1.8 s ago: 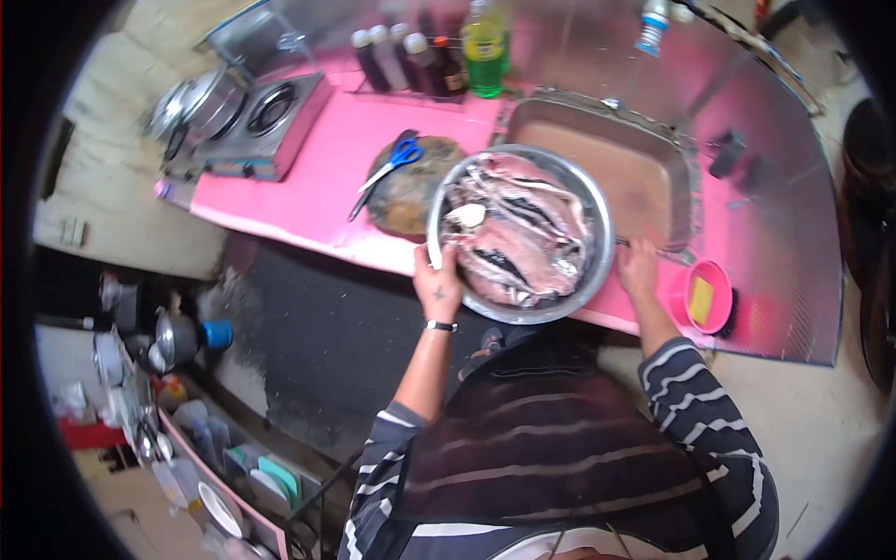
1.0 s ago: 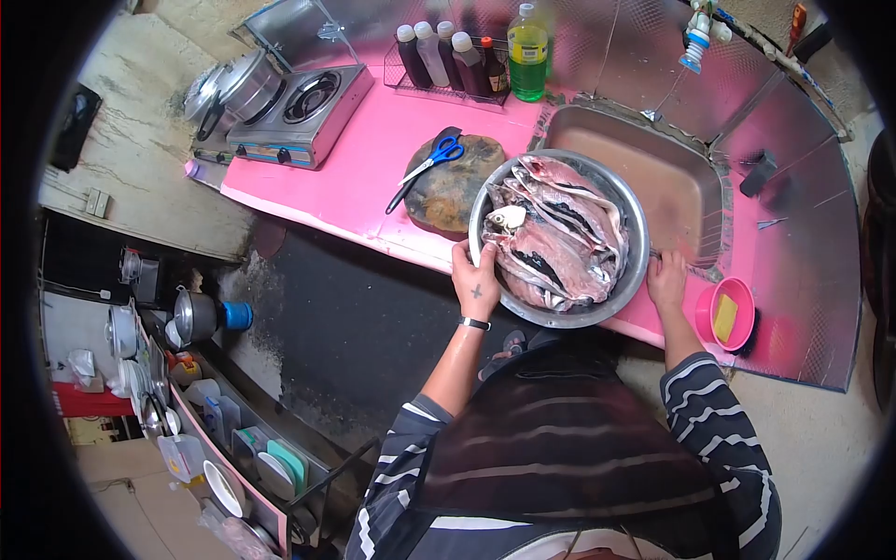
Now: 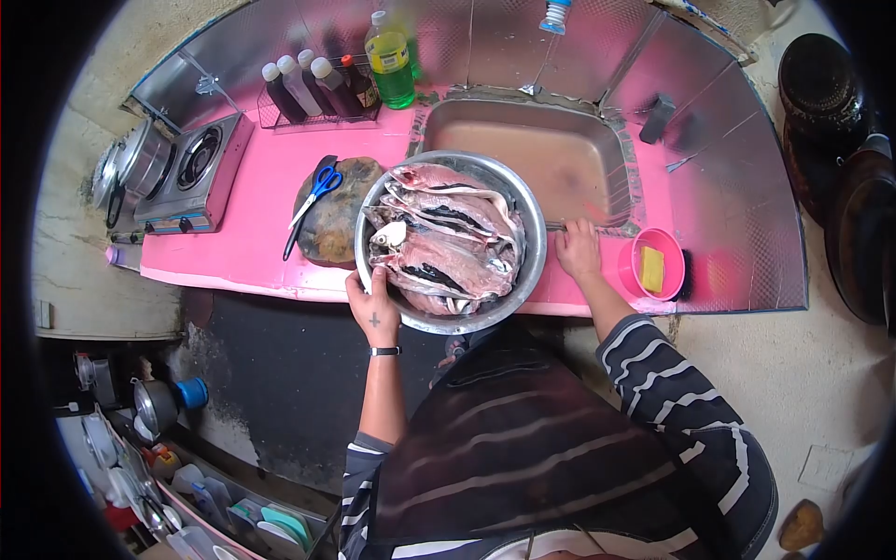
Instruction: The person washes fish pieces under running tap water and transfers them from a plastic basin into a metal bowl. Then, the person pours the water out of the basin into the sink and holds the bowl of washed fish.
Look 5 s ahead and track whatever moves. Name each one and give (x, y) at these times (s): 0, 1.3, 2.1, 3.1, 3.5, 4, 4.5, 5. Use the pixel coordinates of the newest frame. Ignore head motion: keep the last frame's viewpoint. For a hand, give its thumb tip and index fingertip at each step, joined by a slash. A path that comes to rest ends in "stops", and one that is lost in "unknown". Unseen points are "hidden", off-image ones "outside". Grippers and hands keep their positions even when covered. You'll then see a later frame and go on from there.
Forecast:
right hand: (561, 234)/(566, 227) (561, 232)/(566, 226) (573, 195)/(566, 197) (589, 189)/(590, 194) (581, 193)/(577, 202) (582, 191)/(576, 193) (571, 171)/(572, 170) (574, 232)/(570, 225)

